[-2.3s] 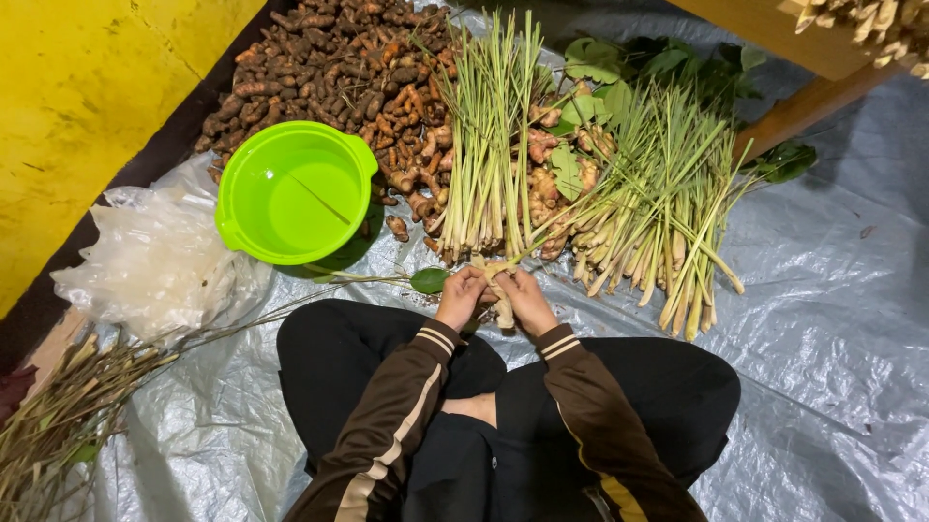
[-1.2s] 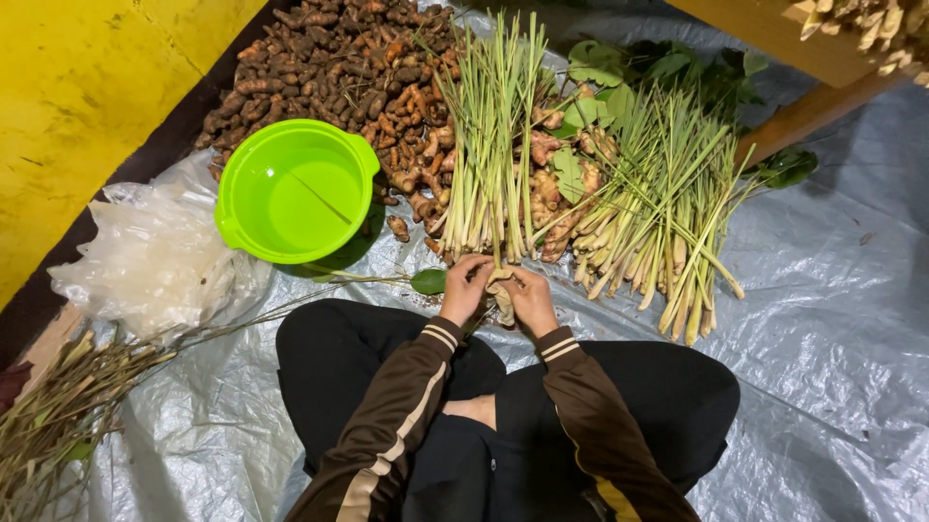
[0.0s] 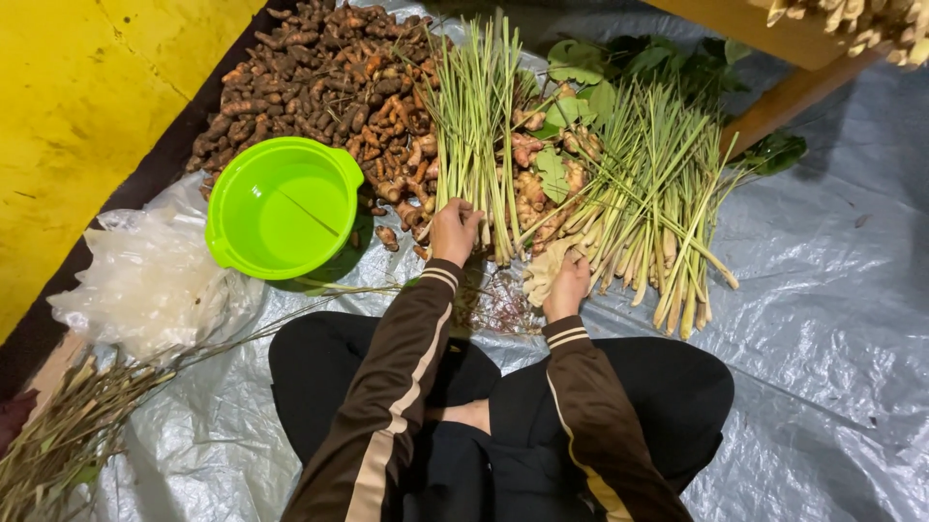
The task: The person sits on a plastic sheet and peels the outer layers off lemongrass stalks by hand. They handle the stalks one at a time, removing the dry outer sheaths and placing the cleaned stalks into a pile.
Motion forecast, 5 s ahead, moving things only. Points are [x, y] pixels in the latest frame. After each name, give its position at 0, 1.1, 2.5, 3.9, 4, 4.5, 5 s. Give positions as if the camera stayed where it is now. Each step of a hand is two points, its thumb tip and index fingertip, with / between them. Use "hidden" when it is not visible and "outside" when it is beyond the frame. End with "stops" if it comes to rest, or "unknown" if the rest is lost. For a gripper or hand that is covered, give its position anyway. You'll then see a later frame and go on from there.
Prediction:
beige wiping cloth: [544, 271] [502, 288] [488, 285] [504, 302] [508, 303] [512, 300] [566, 288]
lemongrass stalk: hidden [572, 199] [554, 191] [478, 209] [484, 208] [487, 205] [461, 163]
left hand: [482, 214]/[469, 209] [487, 275]/[493, 274] [477, 282]/[475, 274] [494, 284]/[493, 277] [497, 285]/[494, 278] [488, 281]/[489, 274] [474, 242]/[469, 232]
right hand: [572, 258]/[570, 255] [497, 263]/[501, 271] [479, 274]/[480, 269] [505, 295]/[506, 283] [509, 295]/[511, 284] [519, 291]/[519, 284] [577, 282]/[585, 283]

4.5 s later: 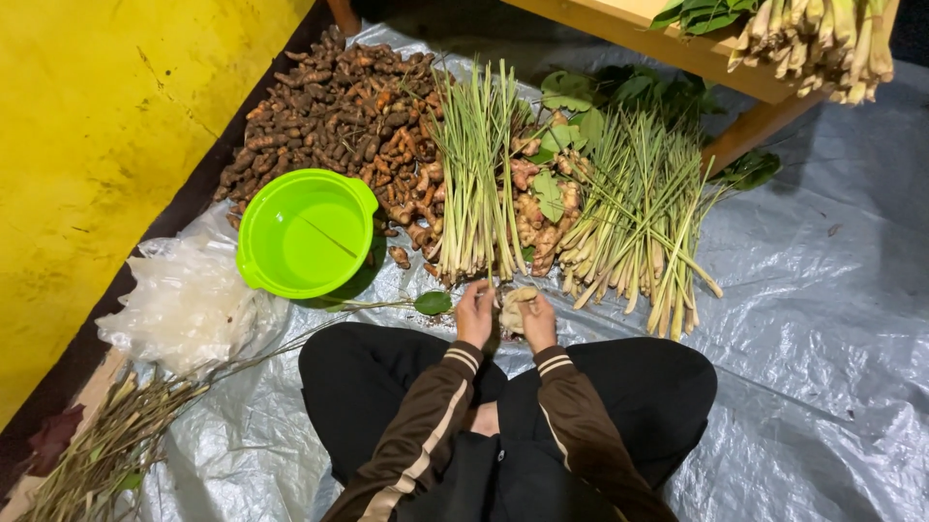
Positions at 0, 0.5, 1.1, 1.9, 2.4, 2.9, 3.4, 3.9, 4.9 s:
beige wiping cloth: [515, 307] [569, 294] [547, 292] [513, 292] [514, 288] [540, 266] [483, 295] [488, 300] [487, 258]
lemongrass stalk: [488, 215] [461, 174] hidden hidden hidden hidden hidden hidden hidden
lemongrass stalk: hidden hidden [634, 214] [525, 205] [571, 227] [571, 232] [479, 197] [468, 187] [467, 155]
left hand: [491, 289]/[491, 283] [476, 251]/[471, 241] [488, 283]/[492, 276] [480, 283]/[483, 273] [500, 293]/[497, 286] [461, 265]/[486, 267] [442, 264]/[476, 258] [478, 257]/[485, 245] [478, 225]/[472, 207]
right hand: [522, 299]/[521, 292] [579, 288]/[587, 289] [550, 286]/[559, 284] [533, 278]/[544, 266] [524, 266]/[525, 261] [552, 241]/[551, 235] [494, 273]/[498, 265] [483, 294]/[481, 279] [486, 242]/[488, 238]

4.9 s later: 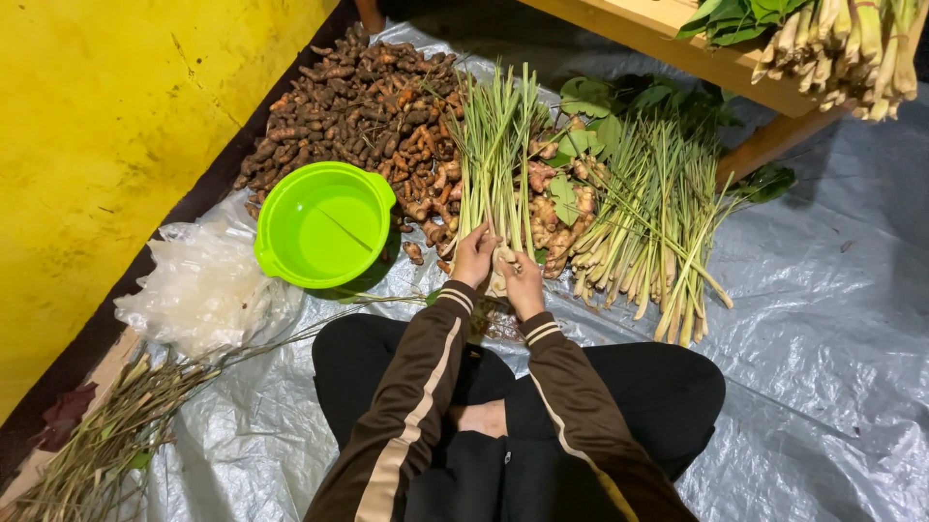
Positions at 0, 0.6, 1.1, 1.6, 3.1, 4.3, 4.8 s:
beige wiping cloth: [501, 273] [571, 275] [591, 283] [539, 299] [516, 277] [504, 284] [507, 291]
lemongrass stalk: hidden hidden hidden [585, 253] [511, 150] [564, 176] [602, 193]
left hand: [494, 240]/[488, 221] [494, 242]/[490, 222] [514, 287]/[515, 268] [513, 290]/[514, 285] [473, 287]/[471, 271] [492, 287]/[494, 272] [499, 300]/[506, 289]
right hand: [502, 257]/[503, 252] [581, 262]/[597, 267] [590, 272]/[612, 273] [550, 280]/[548, 285] [532, 266]/[535, 274] [514, 296]/[519, 264] [502, 286]/[511, 280]

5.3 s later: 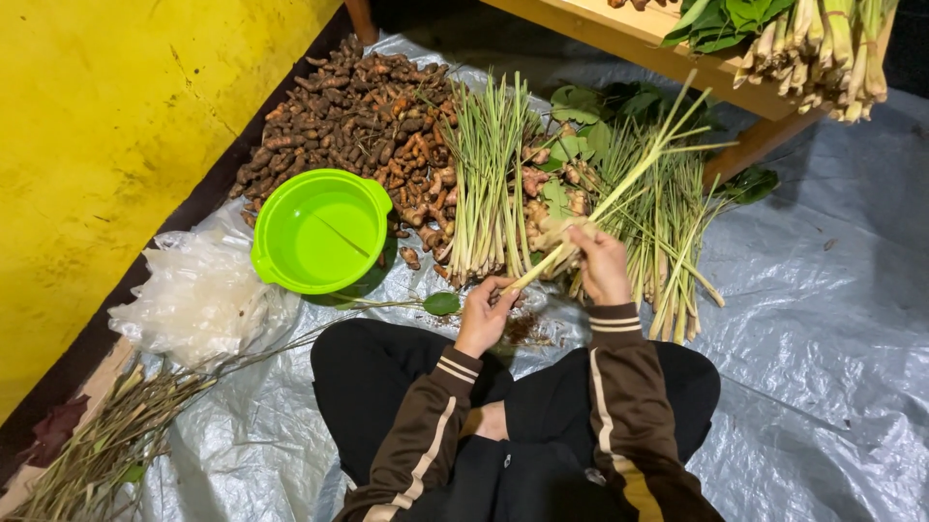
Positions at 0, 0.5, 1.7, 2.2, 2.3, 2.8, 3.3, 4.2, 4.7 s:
beige wiping cloth: [560, 238] [541, 251] [517, 302] [566, 280] [567, 281] [577, 291] [563, 299] [522, 278] [507, 286]
lemongrass stalk: [613, 196] [594, 183] [478, 183] [482, 163] [481, 160] [483, 164] hidden hidden hidden
lemongrass stalk: hidden hidden hidden hidden hidden hidden hidden [456, 160] [543, 182]
left hand: [514, 291]/[515, 282] [511, 294]/[510, 287] [511, 272]/[502, 264] [486, 242]/[477, 231] [483, 241]/[474, 227] [487, 247]/[482, 232] [517, 285]/[514, 278] [470, 268]/[478, 253] [496, 287]/[504, 279]
right hand: [570, 225]/[575, 228] [543, 242]/[547, 240] [521, 287]/[519, 287] [571, 264]/[570, 264] [573, 265]/[574, 263] [582, 270]/[589, 275] [559, 276]/[571, 276] [563, 269]/[558, 251] [505, 274]/[516, 268]

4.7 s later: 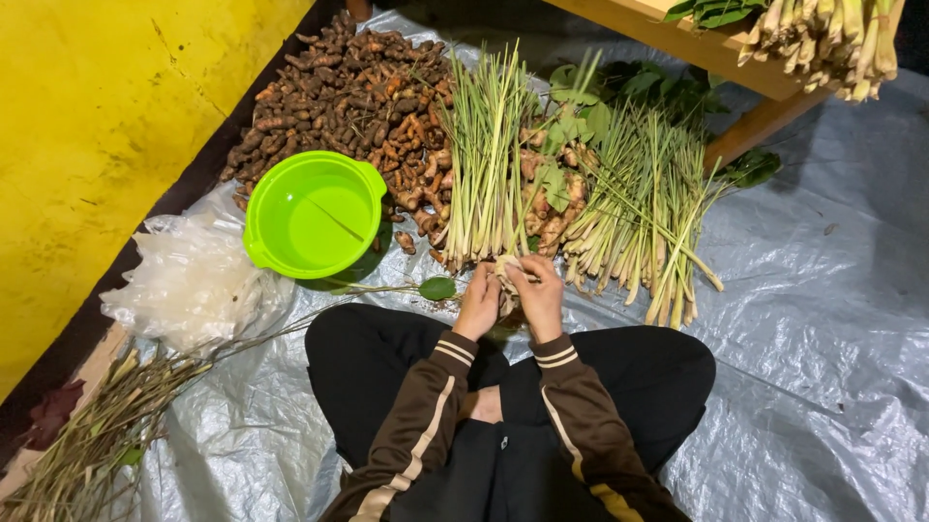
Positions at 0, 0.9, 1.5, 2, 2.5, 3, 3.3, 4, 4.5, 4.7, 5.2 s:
beige wiping cloth: [507, 278] [561, 243] [519, 272] [519, 276] [508, 293] [516, 282] [513, 297] [519, 299] [569, 277] stops
lemongrass stalk: [544, 171] [606, 194] [585, 161] [588, 170] [461, 164] [436, 171] [433, 169] [457, 156] [472, 159] hidden hidden
left hand: [495, 279]/[503, 271] [518, 297]/[520, 287] [513, 288]/[507, 280] [509, 287]/[501, 283] [501, 262]/[500, 255] [499, 262]/[497, 256] [501, 265]/[497, 257] [492, 257]/[486, 249] [477, 244]/[469, 229] [482, 251]/[473, 231] [506, 283]/[501, 269]
right hand: [504, 267]/[516, 260] [552, 232]/[570, 224] [511, 268]/[520, 257] [513, 270]/[515, 264] [505, 283]/[508, 277] [517, 276]/[516, 271] [522, 273]/[516, 270] [525, 278]/[526, 278] [600, 262]/[599, 263] [575, 258]/[582, 248] [563, 247]/[567, 240]

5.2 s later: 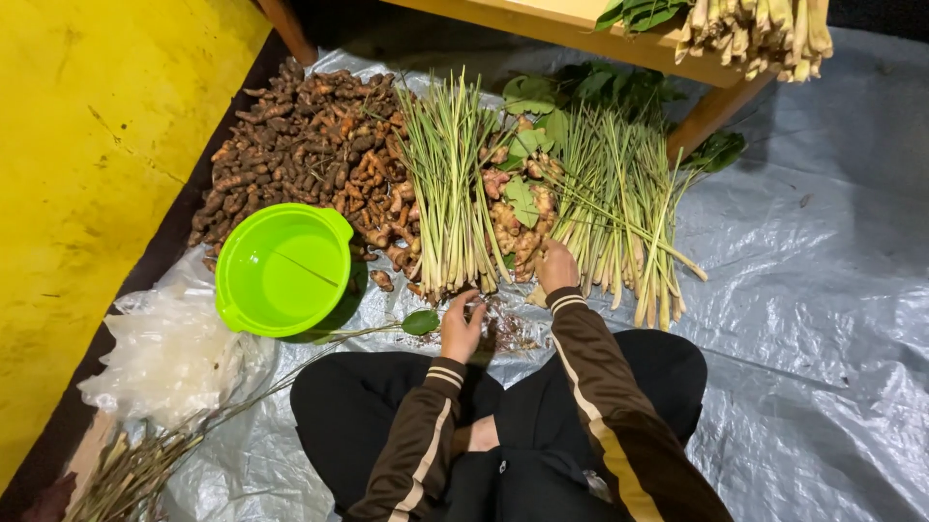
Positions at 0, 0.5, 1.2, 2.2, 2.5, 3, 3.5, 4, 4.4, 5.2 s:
beige wiping cloth: [541, 287] [503, 310] [513, 298] [489, 296] [490, 280] [514, 264] [526, 263] [486, 295] [475, 331] [484, 316]
lemongrass stalk: [576, 196] [561, 229] [517, 239] [538, 212] [550, 212] [550, 236] [554, 245] [517, 212] [452, 206] [379, 228]
left hand: [483, 305]/[477, 291] [478, 297]/[481, 295] [461, 312]/[467, 307] [478, 310]/[484, 296] [483, 312]/[482, 299] [485, 319]/[486, 316] [477, 320]/[475, 309] [479, 317]/[470, 311] [472, 288]/[469, 280] [464, 292]/[467, 284]
right hand: [538, 257]/[541, 249] [489, 297]/[495, 294] [518, 302]/[520, 281] [511, 264]/[510, 276] [494, 293]/[486, 304] [515, 263]/[523, 252] [526, 265]/[526, 254] [480, 302]/[484, 301] [480, 317]/[481, 318] [494, 311]/[502, 309]

